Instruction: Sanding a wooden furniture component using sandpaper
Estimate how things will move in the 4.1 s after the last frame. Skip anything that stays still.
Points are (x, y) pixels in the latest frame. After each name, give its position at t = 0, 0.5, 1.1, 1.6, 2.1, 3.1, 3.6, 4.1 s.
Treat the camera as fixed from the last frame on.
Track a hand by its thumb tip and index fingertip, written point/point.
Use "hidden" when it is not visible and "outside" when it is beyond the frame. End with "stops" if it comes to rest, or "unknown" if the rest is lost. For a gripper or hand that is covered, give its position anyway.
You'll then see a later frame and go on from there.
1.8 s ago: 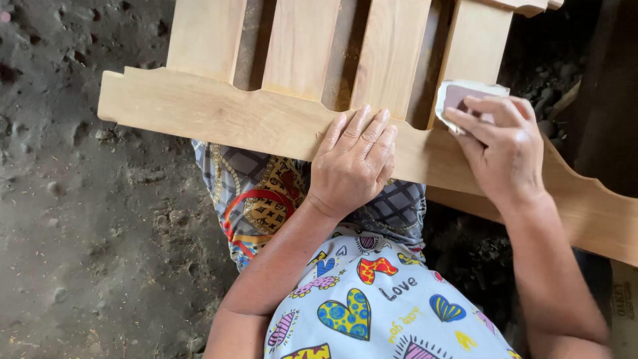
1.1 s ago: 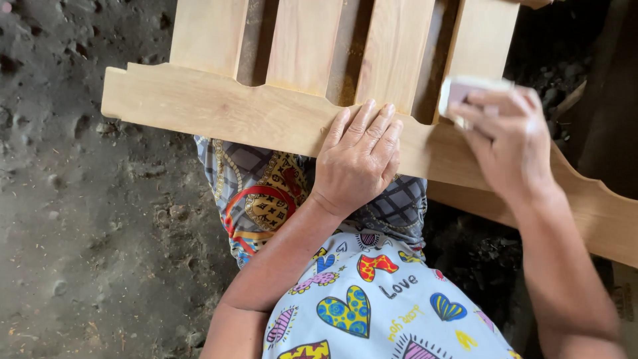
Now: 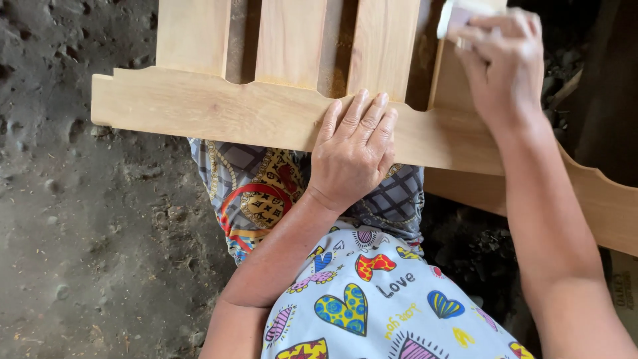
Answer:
folded maroon sandpaper: (467, 22) (456, 103) (322, 129) (482, 133) (389, 159) (329, 147) (56, 122) (74, 112)
slatted wooden panel: (331, 52) (328, 54) (330, 65) (327, 66) (327, 65) (330, 48) (331, 40) (340, 44)
left hand: (390, 136)/(393, 109) (390, 133)/(396, 100) (287, 127)/(275, 95) (293, 128)/(272, 93) (371, 188)/(362, 125) (315, 157)/(342, 144) (24, 120)/(25, 109) (117, 116)/(82, 100)
right hand: (460, 46)/(455, 31) (445, 122)/(441, 113) (309, 164)/(299, 143) (464, 143)/(462, 131) (416, 162)/(408, 155) (431, 174)/(462, 117) (517, 173)/(524, 124) (503, 151)/(499, 124)

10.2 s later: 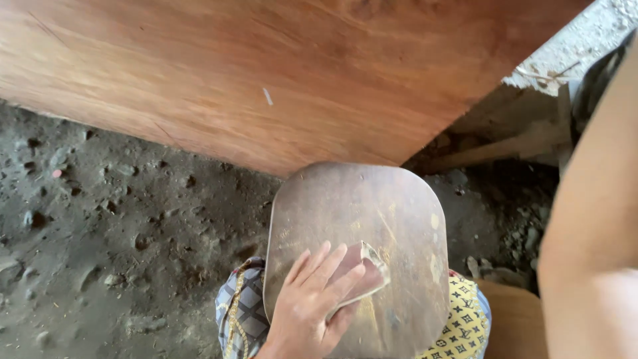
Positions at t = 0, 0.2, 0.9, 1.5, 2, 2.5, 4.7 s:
folded maroon sandpaper: (357, 272) (379, 291) outside stops
left hand: (354, 299)/(357, 265) (376, 318)/(396, 284) outside/(458, 330) (383, 352)/(439, 323) (388, 355)/(439, 323) (390, 356)/(437, 323) outside/(451, 345)

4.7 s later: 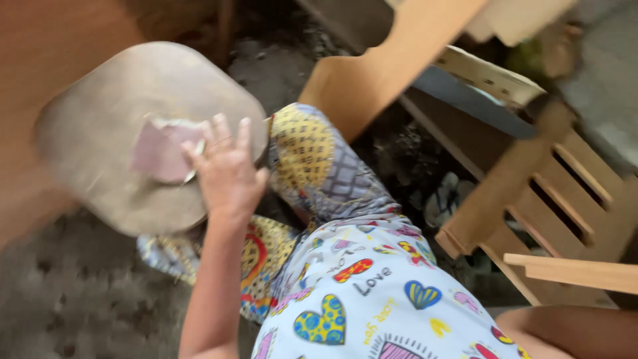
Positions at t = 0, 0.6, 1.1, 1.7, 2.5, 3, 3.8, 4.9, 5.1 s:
folded maroon sandpaper: (167, 151) (167, 151) (183, 162) (188, 239) outside (135, 267) (216, 168) (81, 286) (93, 277)
slatted wooden panel with yellowish grain: hidden hidden hidden (260, 28) (140, 138) (140, 129) (162, 135) (157, 133) (166, 135)
left hand: (258, 170)/(245, 123) (270, 146)/(203, 94) (196, 179)/(191, 160) (192, 276)/(181, 260) outside (164, 271)/(137, 251) (233, 160)/(226, 148) (111, 265)/(106, 245) (125, 252)/(101, 246)

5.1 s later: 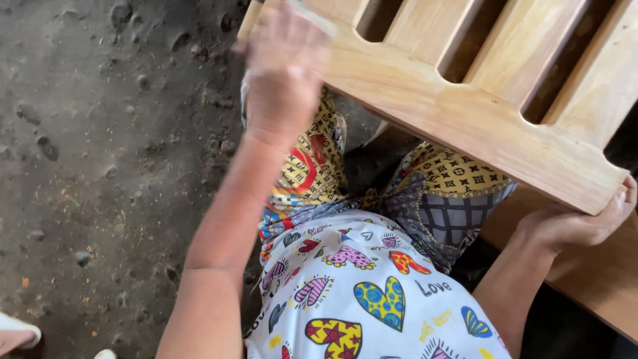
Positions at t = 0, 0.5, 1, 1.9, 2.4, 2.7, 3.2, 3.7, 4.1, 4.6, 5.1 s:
folded maroon sandpaper: (297, 28) (434, 80) (513, 164) (515, 157) (318, 25) (537, 176) (306, 22) (478, 112) (391, 53) (317, 23) (486, 131)
slatted wooden panel with yellowish grain: (469, 40) (471, 33) (468, 43) (469, 47) (466, 48) (465, 50) (463, 44) (466, 48) (459, 51) (455, 50) (478, 49)
left hand: (328, 51)/(330, 25) (438, 102)/(468, 103) (510, 168)/(531, 150) (508, 180)/(542, 161) (334, 54)/(342, 32) (524, 199)/(560, 184) (327, 52)/(327, 27) (466, 133)/(497, 129) (407, 87)/(419, 76) (340, 54)/(353, 32) (492, 173)/(516, 134)
right hand: (619, 199)/(627, 178) (619, 199)/(629, 178) (621, 199)/(627, 177) (622, 204)/(625, 180) (623, 203)/(625, 178) (626, 201)/(623, 178) (624, 204)/(625, 178) (625, 203)/(625, 178) (626, 203)/(627, 178) (623, 205)/(621, 180) (550, 169)/(586, 131)

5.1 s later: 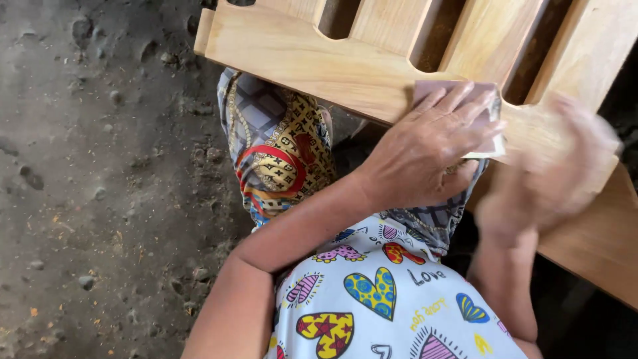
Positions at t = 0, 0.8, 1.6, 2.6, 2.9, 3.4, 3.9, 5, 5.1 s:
folded maroon sandpaper: (459, 118) (565, 139) (563, 141) (548, 114) (457, 121) (400, 121) (623, 152) (422, 112) (549, 120)
slatted wooden panel with yellowish grain: (439, 33) (427, 37) (437, 33) (436, 32) (436, 29) (429, 38) (432, 49) stops
left hand: (470, 161)/(490, 118) (328, 86)/(341, 53) (270, 57)/(248, 8) (261, 79)/(245, 50) (258, 81)/(245, 50) (255, 76)/(245, 47) (259, 73)/(249, 45) (252, 80)/(247, 49) (252, 80)/(246, 49)
right hand: (524, 156)/(558, 110) (487, 142)/(521, 107) (550, 156)/(556, 122) (506, 124)/(534, 94) (427, 145)/(443, 106) (375, 149)/(390, 104) (607, 159)/outside (406, 147)/(410, 106) (504, 136)/(515, 101)

